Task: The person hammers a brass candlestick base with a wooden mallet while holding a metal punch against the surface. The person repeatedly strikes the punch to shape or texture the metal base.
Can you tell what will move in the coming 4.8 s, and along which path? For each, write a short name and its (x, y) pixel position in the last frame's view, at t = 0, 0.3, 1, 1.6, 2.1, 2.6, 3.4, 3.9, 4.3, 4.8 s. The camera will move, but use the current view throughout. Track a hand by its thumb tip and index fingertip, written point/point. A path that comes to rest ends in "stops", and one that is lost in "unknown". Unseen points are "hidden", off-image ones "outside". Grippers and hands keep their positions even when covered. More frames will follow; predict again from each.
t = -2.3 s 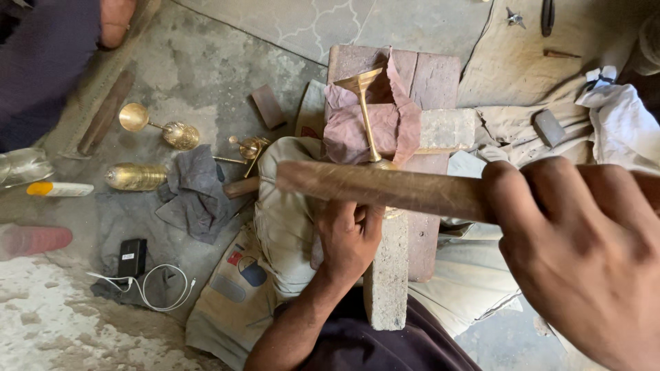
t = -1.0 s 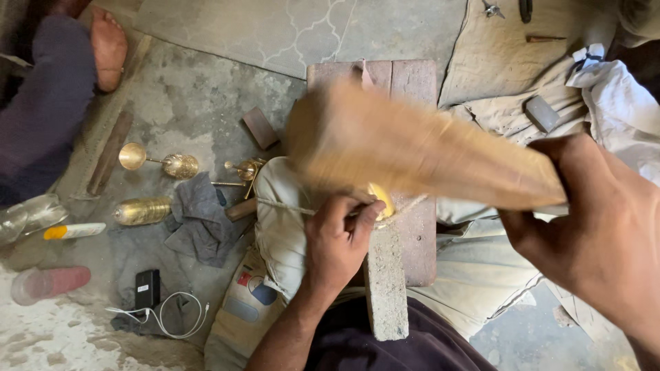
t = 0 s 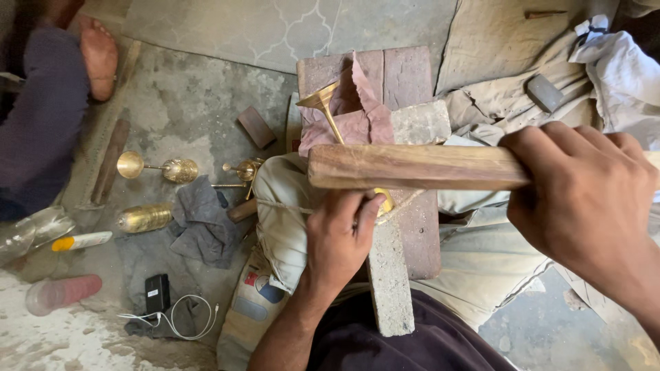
wooden block mallet: (464, 168) (461, 151) (514, 175) (546, 222) (550, 288) (542, 275) (515, 288) (602, 310) (597, 300) (603, 302)
metal punch: (367, 198) (361, 200) (344, 180) (423, 196) (437, 224) (434, 220) (424, 238) (429, 219) (430, 234) (428, 232)
left hand: (385, 199)/(374, 191) (385, 208)/(368, 193) (366, 195)/(354, 187) (408, 211)/(419, 192) (411, 213)/(429, 217) (400, 217)/(432, 214) (402, 225)/(430, 230) (398, 223)/(427, 214) (404, 226)/(429, 228) (399, 225)/(423, 225)
right hand: (527, 178)/(520, 153) (513, 168)/(520, 134) (504, 196)/(532, 186) (525, 254)/(556, 233) (502, 280)/(528, 271) (519, 285)/(544, 278) (519, 286)/(541, 286) (539, 292)/(570, 296) (533, 284)/(552, 284) (534, 283)/(565, 282)

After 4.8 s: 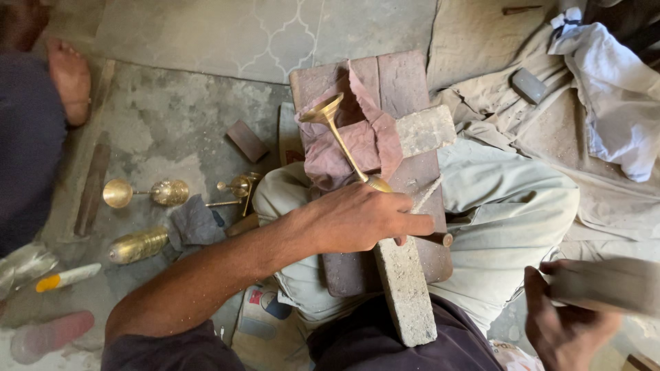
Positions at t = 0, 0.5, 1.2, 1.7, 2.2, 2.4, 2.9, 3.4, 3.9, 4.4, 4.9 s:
wooden block mallet: (598, 285) (524, 260) (523, 150) (481, 191) (492, 142) (438, 136) (377, 74) (337, 107) (370, 118) (374, 106) (421, 126)
metal punch: (433, 237) (426, 239) (365, 208) (343, 199) (322, 190) (326, 186) (337, 180) (344, 176) (347, 177) (349, 171) (352, 180)
left hand: (403, 233)/(428, 231) (404, 229)/(424, 226) (384, 219)/(372, 205) (380, 220)/(374, 201) (336, 191)/(325, 182) (341, 185)/(330, 179) (348, 182)/(342, 175) (359, 180)/(354, 169) (362, 179)/(353, 170) (367, 180)/(360, 176) (366, 186)/(363, 180)
right hand: (533, 274)/(561, 270) (546, 274)/(557, 263) (527, 207)/(540, 158) (544, 207)/(525, 166) (555, 174)/(551, 123) (525, 152)/(504, 99) (335, 123)/(334, 99) (316, 107)/(312, 89) (358, 95)/(354, 87) (421, 105)/(397, 77) (465, 117)/(434, 87)

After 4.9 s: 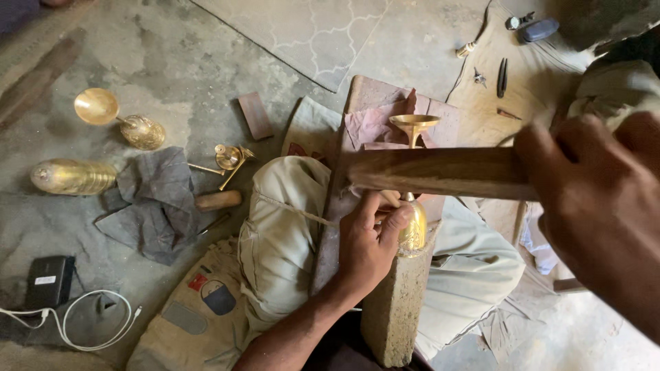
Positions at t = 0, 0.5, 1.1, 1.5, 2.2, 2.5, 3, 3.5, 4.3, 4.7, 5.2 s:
wooden block mallet: (495, 173) (490, 170) (529, 195) (534, 193) (518, 211) (523, 210) (509, 219) (498, 184) (504, 187) (515, 207) (521, 169)
metal punch: (392, 199) (390, 199) (400, 203) (407, 206) (413, 209) (416, 211) (409, 213) (403, 215) (424, 213) (429, 217) (429, 218)
left hand: (408, 208)/(399, 203) (413, 213)/(403, 209) (423, 219)/(412, 209) (420, 217)/(411, 208) (427, 218)/(421, 199) (417, 224)/(408, 213) (391, 235)/(378, 230) (417, 230)/(406, 224) (428, 233)/(424, 213) (428, 236)/(430, 214) (429, 238)/(433, 215)
right hand: (539, 178)/(525, 147) (544, 197)/(535, 148) (582, 216)/(569, 168) (588, 225)/(582, 185) (557, 233)/(559, 205) (549, 240)/(550, 200) (526, 232)/(525, 201) (520, 218)/(519, 191) (496, 221)/(506, 204) (505, 219)/(511, 197) (498, 222)/(502, 207)

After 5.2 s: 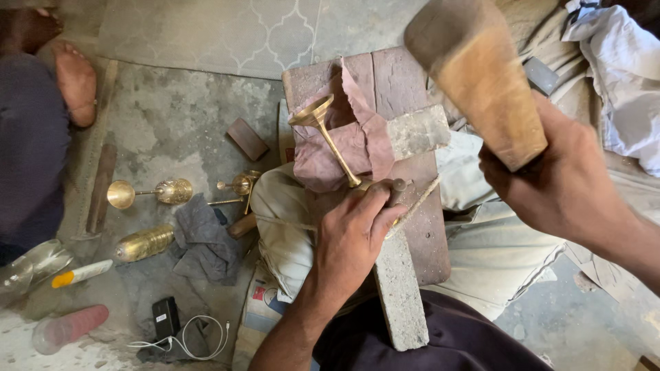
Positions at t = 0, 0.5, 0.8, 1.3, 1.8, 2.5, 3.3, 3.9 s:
wooden block mallet: (490, 93) (484, 160) (540, 90) (498, 153) (558, 215) (433, 323) (488, 247) (565, 117)
metal punch: (394, 192) (399, 192) (403, 192) (403, 195) (304, 228) (330, 233) (368, 156) (400, 149)
long-stemmed brass goblet: (352, 178) (352, 178) (352, 178) (352, 178) (352, 178) (343, 165) (354, 175) (354, 175)
left hand: (401, 212)/(395, 187) (405, 215)/(396, 195) (405, 215)/(396, 190) (407, 219)/(394, 193) (325, 233)/(316, 222) (342, 241)/(326, 219) (381, 177)/(363, 146) (400, 177)/(393, 145)
right hand: (501, 163)/(498, 143) (518, 169)/(505, 156) (509, 169)/(507, 146) (518, 179)/(520, 159) (525, 259)/(550, 249) (354, 213)/(389, 177) (463, 287)/(505, 247) (527, 191)/(565, 161)

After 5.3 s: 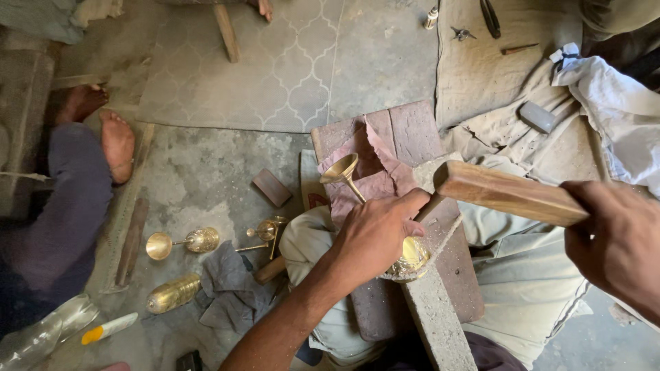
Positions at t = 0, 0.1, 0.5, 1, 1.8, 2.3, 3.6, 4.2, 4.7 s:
wooden block mallet: (526, 198) (575, 165) (556, 193) (594, 147) (565, 188) (555, 176) (485, 187) (546, 200) (380, 210)
metal punch: (426, 209) (423, 207) (423, 212) (416, 214) (407, 225) (401, 230) (386, 231) (421, 242) (376, 263)
left hand: (407, 221)/(417, 209) (406, 223)/(415, 210) (406, 227)/(416, 212) (408, 232)/(408, 215) (413, 241)/(407, 222) (410, 245)/(402, 224) (399, 243)/(387, 233) (415, 251)/(422, 239) (380, 270)/(370, 262)
right hand: (566, 224)/(573, 195) (560, 223)/(573, 194) (571, 220)/(577, 191) (585, 220)/(585, 185) (570, 207)/(577, 172) (583, 206)/(576, 180) (586, 204)/(548, 168) (582, 213)/(581, 184) (402, 262)/(433, 229)

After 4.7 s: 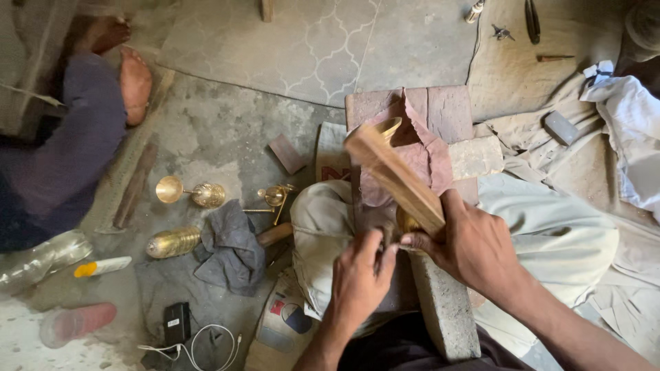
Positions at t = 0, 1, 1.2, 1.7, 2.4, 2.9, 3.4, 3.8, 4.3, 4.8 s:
wooden block mallet: (404, 188) (614, 195) (599, 196) (584, 215) (567, 214) (568, 202) (582, 177) (568, 194) (545, 196) (508, 208)
metal punch: (390, 239) (465, 206) (467, 205) (459, 213) (450, 218) (436, 218) (431, 224) (426, 225) (421, 227) (427, 233)
left hand: (393, 246)/(384, 238) (444, 209)/(466, 197) (448, 215)/(464, 198) (444, 224)/(455, 206) (441, 227)/(457, 208) (437, 232)/(445, 210) (440, 240)/(436, 219) (436, 235)/(433, 220) (437, 238)/(426, 221) (432, 244)/(424, 231)
right hand: (414, 242)/(447, 215) (584, 239)/(600, 209) (570, 242)/(577, 212) (590, 238)/(590, 219) (605, 217)/(602, 191) (574, 218)/(574, 189) (583, 204)/(586, 171) (600, 203)/(584, 169) (582, 213)/(564, 179) (555, 215)/(542, 188)

